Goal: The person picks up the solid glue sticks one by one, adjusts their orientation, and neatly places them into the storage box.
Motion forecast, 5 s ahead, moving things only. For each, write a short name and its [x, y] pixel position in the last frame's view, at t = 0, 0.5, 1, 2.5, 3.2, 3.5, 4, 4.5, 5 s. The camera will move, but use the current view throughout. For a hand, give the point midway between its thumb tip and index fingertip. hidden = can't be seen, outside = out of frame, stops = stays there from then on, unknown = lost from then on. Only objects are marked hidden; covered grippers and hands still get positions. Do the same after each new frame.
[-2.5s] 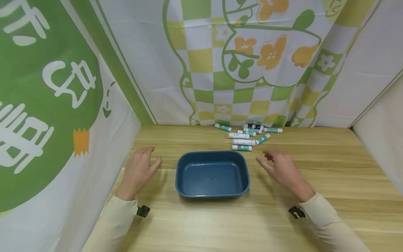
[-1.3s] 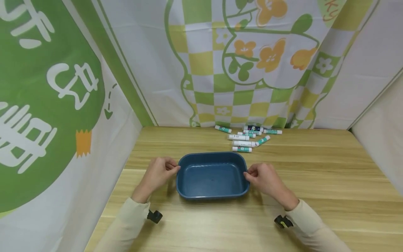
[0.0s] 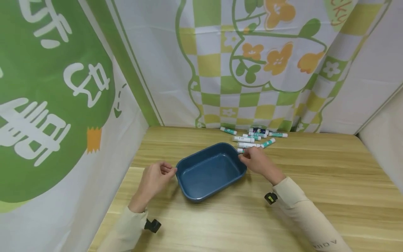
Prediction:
dark blue storage box: [210, 172] [211, 172] [208, 170] [207, 156] stops
left hand: [170, 168] [177, 159] [174, 162] [181, 168] [183, 160] [187, 161] [189, 161] unknown
right hand: [234, 159] [242, 176] [235, 168] [219, 137] [225, 132] [234, 137] [243, 150] [244, 153] [244, 154]

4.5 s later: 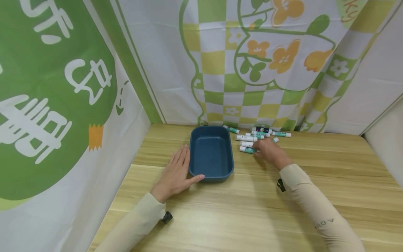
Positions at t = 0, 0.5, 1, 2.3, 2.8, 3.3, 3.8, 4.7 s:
green and white glue stick: [249, 150] [248, 150] [244, 141] [212, 138] stops
right hand: [247, 153] [246, 153] [243, 144] [212, 140] [211, 140] [211, 136] [225, 132] [254, 146]

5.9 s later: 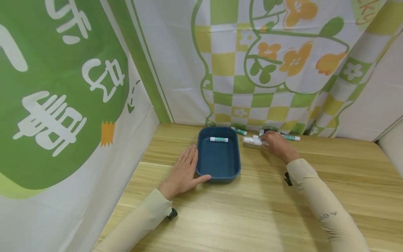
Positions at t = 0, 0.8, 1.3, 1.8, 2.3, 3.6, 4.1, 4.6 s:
white glue stick: [254, 141] [237, 130] [221, 138] [219, 144] stops
right hand: [254, 144] [239, 133] [223, 140] [221, 145] [222, 145] [230, 131] [250, 137] [255, 143]

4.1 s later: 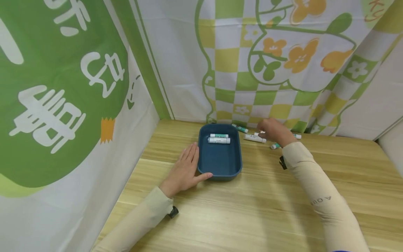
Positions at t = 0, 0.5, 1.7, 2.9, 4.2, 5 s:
white glue stick: [255, 139] [255, 139] [255, 138] [253, 129] [219, 139] [219, 142]
right hand: [252, 135] [257, 141] [255, 142] [254, 133] [221, 139] [221, 144]

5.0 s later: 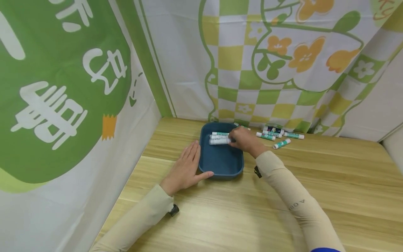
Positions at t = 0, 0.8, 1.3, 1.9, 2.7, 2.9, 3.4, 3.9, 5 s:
green and white glue stick: [282, 143] [282, 143] [282, 143] [282, 143] [282, 143] [282, 144] [285, 142] [285, 134] [237, 133]
right hand: [223, 143] [226, 142] [225, 141] [252, 134] [272, 144] [272, 146] [280, 148] [281, 140] [236, 137]

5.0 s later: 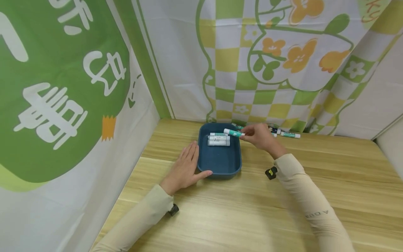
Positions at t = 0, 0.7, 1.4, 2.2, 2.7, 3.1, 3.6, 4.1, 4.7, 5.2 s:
green and white glue stick: [234, 133] [218, 146] stops
right hand: [234, 136] [218, 146] [220, 148] [220, 145] [230, 125] [240, 127] [240, 130] [240, 132] [240, 132] [239, 127]

